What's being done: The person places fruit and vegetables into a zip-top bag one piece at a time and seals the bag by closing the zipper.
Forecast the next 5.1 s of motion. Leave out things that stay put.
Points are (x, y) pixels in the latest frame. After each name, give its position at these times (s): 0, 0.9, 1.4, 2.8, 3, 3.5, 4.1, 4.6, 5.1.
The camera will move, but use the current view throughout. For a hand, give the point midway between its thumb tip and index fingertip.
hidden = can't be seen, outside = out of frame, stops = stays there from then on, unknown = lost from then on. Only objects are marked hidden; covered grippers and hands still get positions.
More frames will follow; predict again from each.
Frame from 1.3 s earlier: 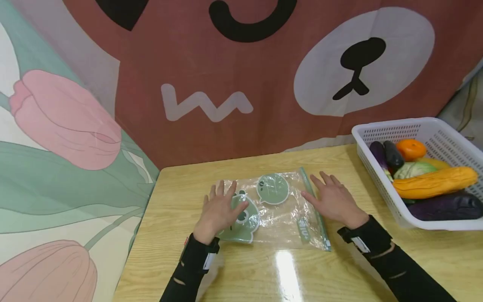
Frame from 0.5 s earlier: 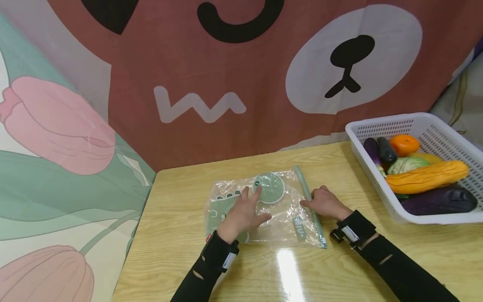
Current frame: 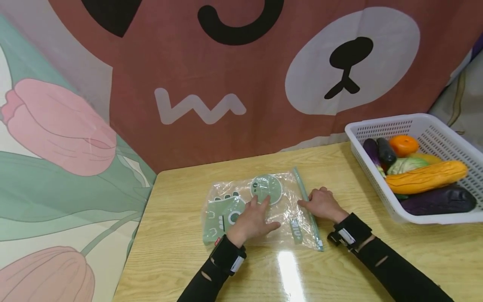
clear zip-top bag with green print: (264, 211) (254, 211) (249, 208) (260, 190) (261, 188) (267, 186) (274, 185) (262, 187) (261, 192)
left hand: (277, 209) (292, 207) (278, 204) (246, 188) (243, 185) (247, 189) (248, 198) (247, 187) (236, 190)
right hand: (307, 204) (294, 196) (285, 201) (294, 188) (296, 187) (300, 184) (307, 176) (300, 187) (310, 181)

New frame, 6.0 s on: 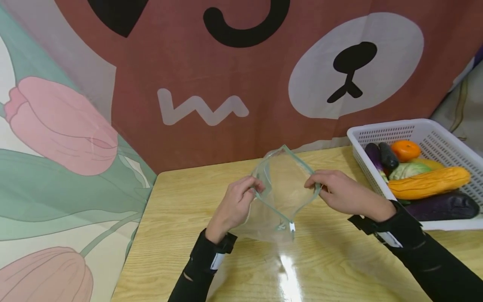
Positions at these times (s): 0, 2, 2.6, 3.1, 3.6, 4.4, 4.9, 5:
clear zip-top bag with green print: (275, 197) (265, 200) stops
long yellow-orange squash: (429, 183) hidden hidden (409, 164) (404, 161) (399, 138) (324, 165) (310, 171)
left hand: (260, 189) (267, 183) (266, 184) (265, 183) (264, 183) (267, 181) stops

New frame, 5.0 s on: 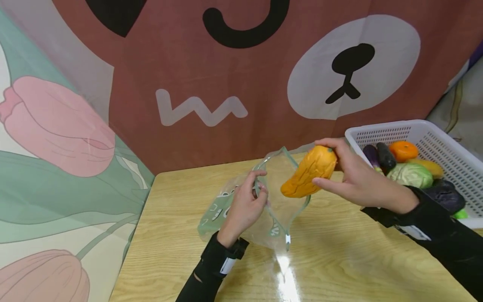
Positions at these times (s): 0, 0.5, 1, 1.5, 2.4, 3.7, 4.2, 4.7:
clear zip-top bag with green print: (263, 204) (262, 206) (263, 208) (264, 207) (262, 201) (256, 196) stops
long yellow-orange squash: (310, 172) (284, 189) (270, 207) hidden hidden (231, 231) stops
left hand: (269, 181) (271, 181) (273, 181) (272, 179) (262, 179) (249, 179) stops
right hand: (317, 163) (282, 182) (278, 186) (287, 182) (368, 139) unknown

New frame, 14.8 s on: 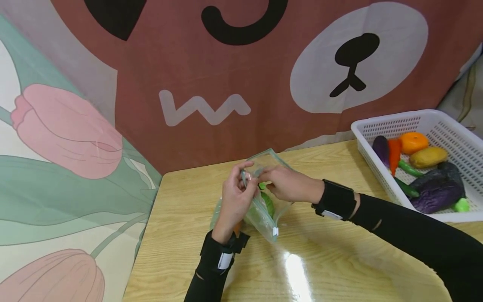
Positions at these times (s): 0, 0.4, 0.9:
right hand: (264, 186) (283, 168) (337, 129)

